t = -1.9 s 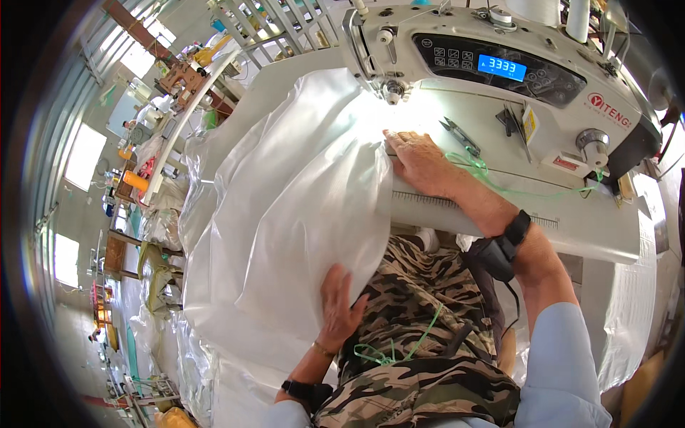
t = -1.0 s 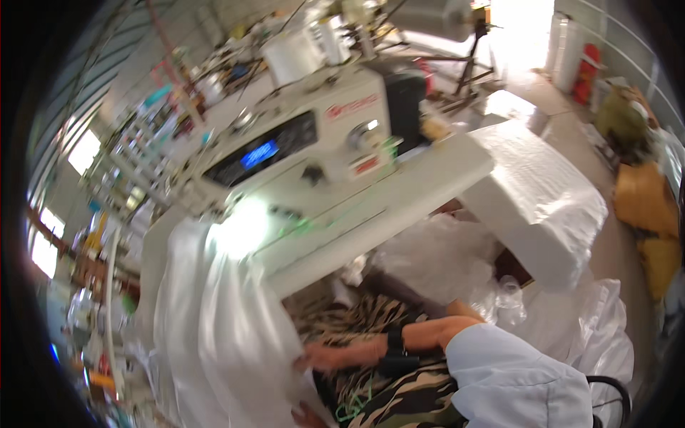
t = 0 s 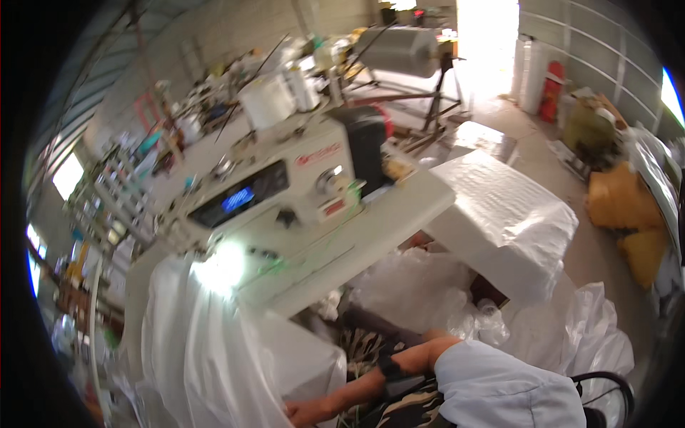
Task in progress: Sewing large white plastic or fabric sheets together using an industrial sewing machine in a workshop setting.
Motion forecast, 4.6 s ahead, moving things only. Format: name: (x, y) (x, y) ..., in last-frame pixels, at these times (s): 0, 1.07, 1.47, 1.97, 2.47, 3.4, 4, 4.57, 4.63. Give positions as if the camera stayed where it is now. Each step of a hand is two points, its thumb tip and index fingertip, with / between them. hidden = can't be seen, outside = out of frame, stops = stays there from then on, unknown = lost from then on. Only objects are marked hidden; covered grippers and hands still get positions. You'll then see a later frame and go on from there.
large white plastic sheets: (219, 353) (223, 373) (222, 337) (225, 342) (231, 367) (234, 394) (233, 398) (218, 380) (215, 378)
left hand: outside outside outside outside outside (294, 400)/(293, 399) (302, 399)/(304, 398) (266, 402)/(268, 406) (265, 403)/(267, 407)
right hand: (284, 424)/outside (282, 370)/(275, 366) (254, 352)/(244, 361) outside (319, 421)/(327, 415) (332, 377)/(334, 367) (323, 423)/(321, 416) (284, 380)/(277, 357) (290, 404)/(277, 389)

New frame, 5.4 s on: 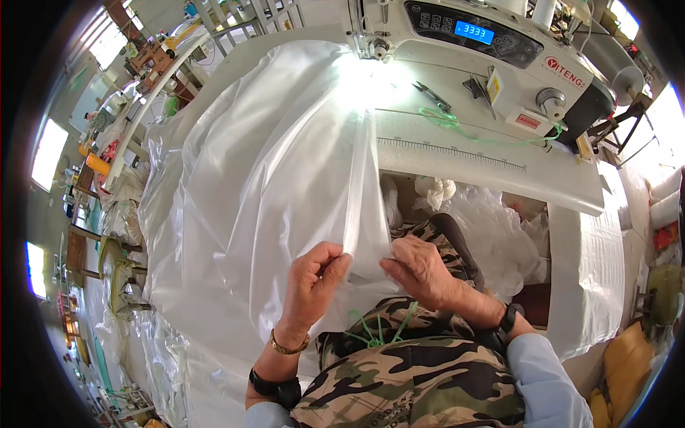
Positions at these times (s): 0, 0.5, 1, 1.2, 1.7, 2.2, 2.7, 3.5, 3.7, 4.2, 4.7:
large white plastic sheets: (268, 193) (261, 196) (241, 166) (253, 150) (250, 194) (245, 206) (243, 205) (240, 209) (242, 205) (254, 182) (271, 155)
left hand: (347, 258)/(345, 263) (354, 259)/(350, 262) (266, 222)/(263, 223) (275, 228)/(277, 227) (330, 266)/(332, 261) (328, 268)/(325, 243) (327, 245)/(320, 241) (327, 249)/(325, 235) (317, 248)/(321, 238) (342, 249)/(348, 241) (344, 249)/(349, 244)
right hand: (387, 260)/(399, 256) (361, 296)/(365, 286) (259, 216)/(256, 205) (233, 220)/(223, 208) (350, 184)/(351, 175) (338, 221)/(336, 207) (345, 209)/(346, 195) (351, 172)/(357, 153) (357, 155)/(359, 134) (355, 123)/(365, 99) (359, 127)/(371, 103)

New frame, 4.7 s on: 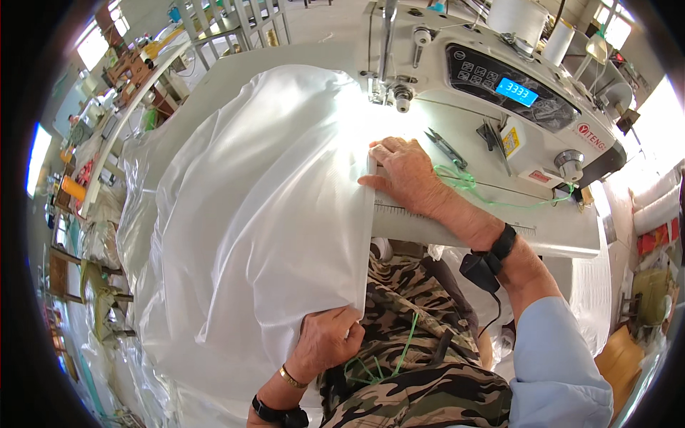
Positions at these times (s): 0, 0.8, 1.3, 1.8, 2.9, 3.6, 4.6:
large white plastic sheets: (262, 219) (265, 193) (255, 183) (270, 172) (260, 241) (266, 240) (289, 259)
left hand: (353, 323)/(358, 319) (347, 240)/(347, 240) (345, 171)/(340, 177) (351, 241)/(330, 210) (232, 384)/(223, 363) (259, 352)/(260, 348) (322, 327)/(309, 328)
right hand: (362, 182)/(375, 150) (362, 197)/(371, 151) (357, 185)/(353, 165) (359, 177)/(354, 152) (361, 273)/(361, 263) (425, 303)/(426, 288) (340, 285)/(338, 275)

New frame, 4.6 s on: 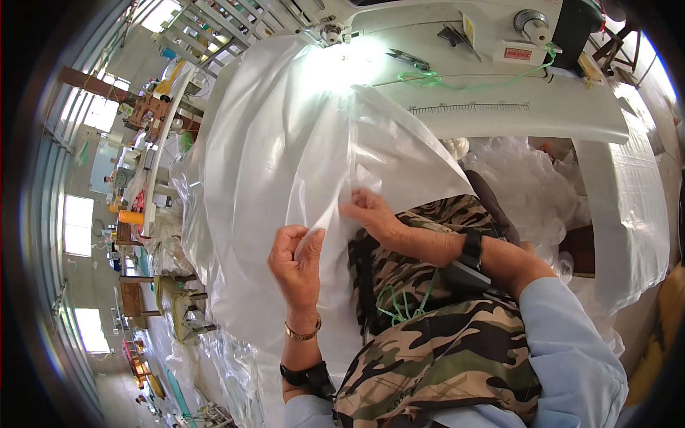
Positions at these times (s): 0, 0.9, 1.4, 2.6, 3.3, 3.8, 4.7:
large white plastic sheets: (289, 187) (302, 196) (295, 203) (299, 206) (281, 238) (276, 252) (282, 233)
left hand: (315, 233)/(307, 238) (357, 263)/(353, 248) (339, 256)/(331, 253) (342, 246)/(345, 258) (358, 251)/(359, 253) (351, 254)/(354, 255) (332, 251)/(334, 256)
right hand: (347, 206)/(349, 201) (381, 254)/(375, 244) (375, 257)/(380, 254) (465, 174)/(473, 162) (372, 253)/(368, 246) (373, 263)/(358, 257) (366, 261)/(359, 248)

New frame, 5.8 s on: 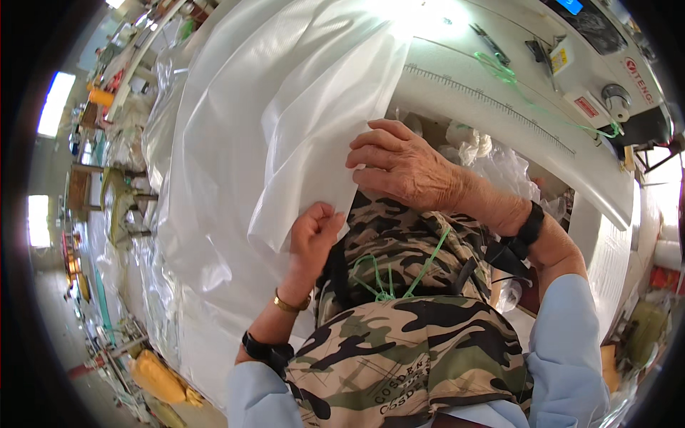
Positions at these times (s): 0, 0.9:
large white plastic sheets: (273, 150) (267, 187)
left hand: (339, 214)/(336, 222) (344, 229)/(335, 198)
right hand: (377, 190)/(367, 179) (368, 216)/(363, 208)

